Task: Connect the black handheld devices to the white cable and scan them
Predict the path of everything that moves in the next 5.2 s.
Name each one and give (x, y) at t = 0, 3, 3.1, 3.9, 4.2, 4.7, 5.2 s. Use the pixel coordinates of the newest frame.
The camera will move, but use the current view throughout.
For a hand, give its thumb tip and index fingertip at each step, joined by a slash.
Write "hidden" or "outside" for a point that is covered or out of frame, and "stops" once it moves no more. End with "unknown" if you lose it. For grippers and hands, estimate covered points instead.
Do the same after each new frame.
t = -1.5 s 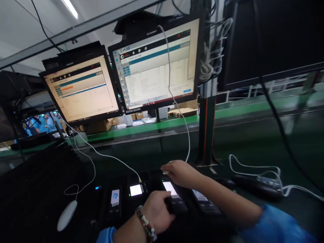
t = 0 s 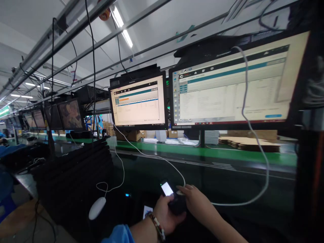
white USB cable: (251, 128) (238, 126) (252, 123) (262, 132) (258, 134) (277, 134) (266, 117)
white USB cable: (149, 155) (180, 137) (181, 136) (164, 151) (161, 155) (174, 146) (187, 135)
black handheld device: (172, 196) (157, 194) (168, 202) (183, 231) (183, 231) (184, 235) (178, 167)
black tray of devices: (185, 231) (185, 231) (185, 231) (199, 242) outside outside (193, 171)
left hand: (172, 196)/(172, 192) (161, 194)/(159, 194) (172, 200)/(168, 198) unknown
right hand: (190, 195)/(176, 187) (202, 185)/(196, 185) (201, 182)/(196, 182) (207, 182)/(201, 175) (208, 186)/(201, 181) (241, 189)/(229, 182) (248, 166)/(231, 161)

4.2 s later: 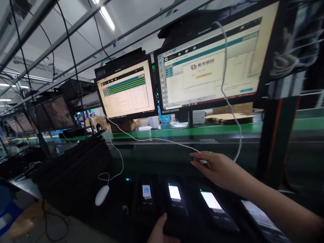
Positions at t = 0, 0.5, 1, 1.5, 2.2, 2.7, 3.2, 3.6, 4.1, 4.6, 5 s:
white USB cable: (231, 108) (245, 105) (238, 92) (235, 99) (216, 105) (216, 107) (223, 120) (222, 121) (222, 123) (208, 103) (214, 104)
white USB cable: (152, 140) (158, 129) (163, 123) (157, 131) (143, 147) (141, 150) (146, 150) (146, 150) (145, 150) (139, 156) (142, 165)
black handheld device: (176, 198) (177, 200) (170, 147) (204, 151) stops
black tray of devices: (194, 206) (205, 211) (184, 147) (214, 151) stops
black barcode scanner with blue light: (129, 185) (129, 185) hidden hidden (130, 181) (128, 184) (143, 190) (144, 187) (140, 185) (128, 187) (131, 185)
left hand: (160, 214)/(181, 241) (170, 218)/(181, 235) (160, 157)/(162, 160) (162, 157)/(164, 158) (135, 188)/(134, 186) (132, 186)/(130, 189) (145, 188)/(143, 199) (143, 186)/(145, 196) (139, 185)/(140, 194) (132, 189)/(129, 191) (154, 205)/(146, 198)
right hand: (193, 159)/(188, 156) (219, 156)/(210, 153) (224, 136)/(211, 135) (212, 148)/(202, 146) (185, 163)/(176, 162) (181, 170)/(174, 170) (183, 174)/(175, 171) (182, 174)/(175, 172) (181, 173)/(174, 172) (178, 179)/(169, 168) (179, 192)/(180, 194)

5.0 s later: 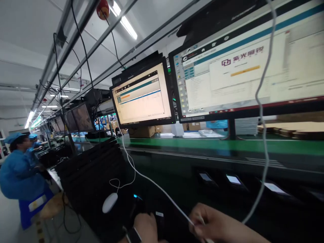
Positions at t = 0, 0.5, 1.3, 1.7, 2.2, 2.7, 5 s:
white USB cable: (261, 111) (269, 125) (259, 131) (257, 130) (272, 131) outside hidden
white USB cable: (149, 180) (151, 156) (152, 158) (153, 159) (152, 158) (149, 157) (149, 157)
black handheld device: (159, 226) (155, 218) (152, 213) (152, 215) (159, 210) hidden hidden
left hand: (163, 232)/(154, 219) (153, 226)/(154, 224) (157, 226)/(155, 209) (161, 225)/(151, 202) (163, 211)/(160, 201) unknown
right hand: (192, 230)/(196, 233) (174, 218)/(178, 219) (165, 211)/(169, 217) (168, 218)/(172, 225) (174, 219)/(174, 215) outside unknown

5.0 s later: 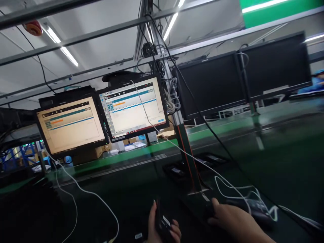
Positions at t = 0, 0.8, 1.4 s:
white USB cable: hidden (167, 143) (160, 144)
left hand: (157, 201)/(171, 217) (156, 201)/(179, 215) (161, 201)/(184, 222)

